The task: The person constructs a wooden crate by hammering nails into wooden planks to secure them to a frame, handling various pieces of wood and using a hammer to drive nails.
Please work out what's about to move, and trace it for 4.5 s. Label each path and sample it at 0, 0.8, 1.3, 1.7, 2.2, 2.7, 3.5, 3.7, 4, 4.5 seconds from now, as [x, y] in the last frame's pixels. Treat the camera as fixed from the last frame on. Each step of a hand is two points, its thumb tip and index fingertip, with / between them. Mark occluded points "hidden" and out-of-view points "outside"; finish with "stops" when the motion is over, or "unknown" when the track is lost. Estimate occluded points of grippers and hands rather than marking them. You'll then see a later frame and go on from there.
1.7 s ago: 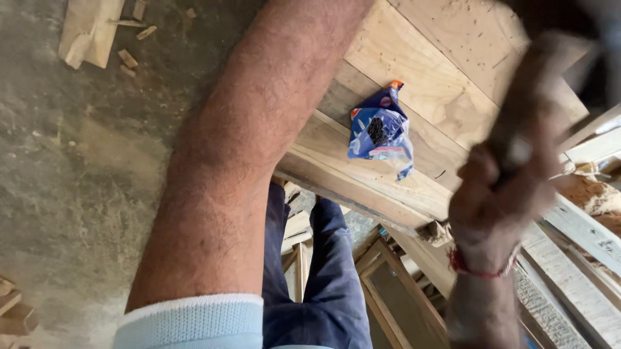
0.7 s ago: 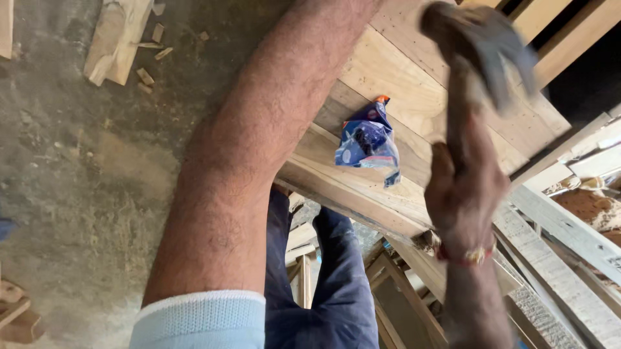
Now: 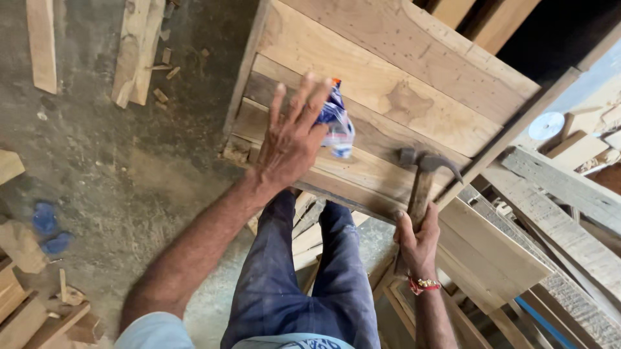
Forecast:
claw hammer with wooden handle: [420, 192] [416, 190] [417, 188] [418, 190] [416, 191] [514, 145] [506, 142] [501, 157] [486, 164] [513, 145]
blue plastic packet of nails: [336, 120] [282, 97] [278, 92] [277, 97] [266, 97] stops
small metal nail: hidden hidden hidden hidden [391, 124] [460, 142] hidden hidden hidden hidden
left hand: [331, 128]/[325, 128] [280, 94]/[275, 95] [274, 92]/[275, 95] [263, 92]/[262, 101] [377, 123]/[374, 129] [447, 141]/[451, 141] [448, 128]/[449, 130] [476, 75]/[476, 75] [469, 69]/[464, 67] [464, 74]/[465, 64]
right hand: [401, 211]/[412, 202] [398, 209]/[412, 193] [399, 206]/[411, 191] [400, 207]/[414, 191] [399, 207]/[414, 188] [460, 161]/[484, 153] [463, 160]/[485, 156] [461, 176]/[484, 173] [450, 187]/[472, 181] [483, 172]/[531, 159]

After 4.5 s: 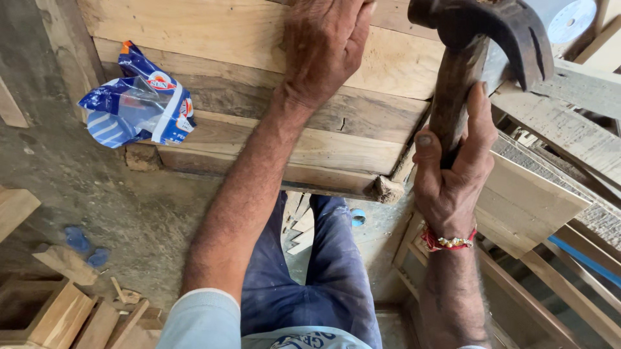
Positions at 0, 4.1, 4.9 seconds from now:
claw hammer with wooden handle: [456, 87] [426, 87] [409, 159]
left hand: [375, 4]/outside outside [139, 110]/[133, 113]
right hand: [431, 131]/[478, 103] [424, 111]/[444, 78] [387, 178]/[414, 146]

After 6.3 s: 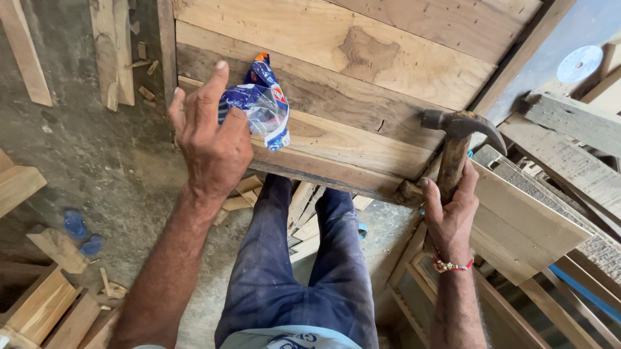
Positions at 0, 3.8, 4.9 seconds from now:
claw hammer with wooden handle: [451, 165] [399, 69] [430, 130]
blue plastic packet of nails: [257, 107] [278, 128] [278, 128]
right hand: [428, 182]/[460, 153] [398, 120]/[423, 83] [369, 104]/[383, 67]

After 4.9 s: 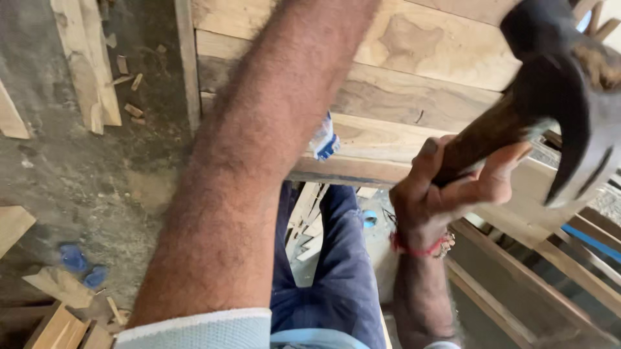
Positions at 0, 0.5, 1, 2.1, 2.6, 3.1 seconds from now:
claw hammer with wooden handle: [500, 126] [428, 55] [480, 166] [472, 159] stops
blue plastic packet of nails: [324, 136] [324, 136] [324, 136] [311, 130] [314, 140] [310, 150]
right hand: [414, 99]/[445, 60] [413, 105]/[446, 58] [452, 179]/[495, 155] [443, 170]/[488, 146] [444, 170]/[489, 145] [440, 172]/[485, 148]

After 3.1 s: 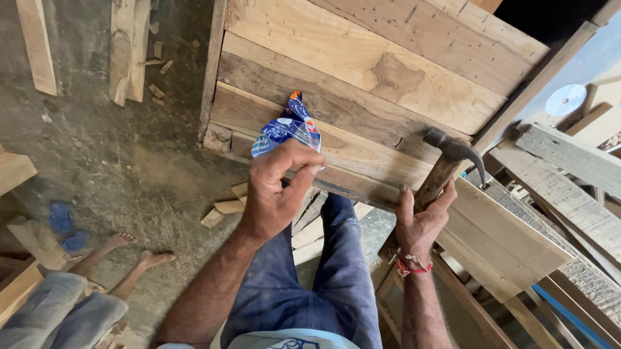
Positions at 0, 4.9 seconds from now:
claw hammer with wooden handle: [437, 181] [425, 49]
right hand: [407, 187]/[447, 171] [399, 53]/[405, 33]

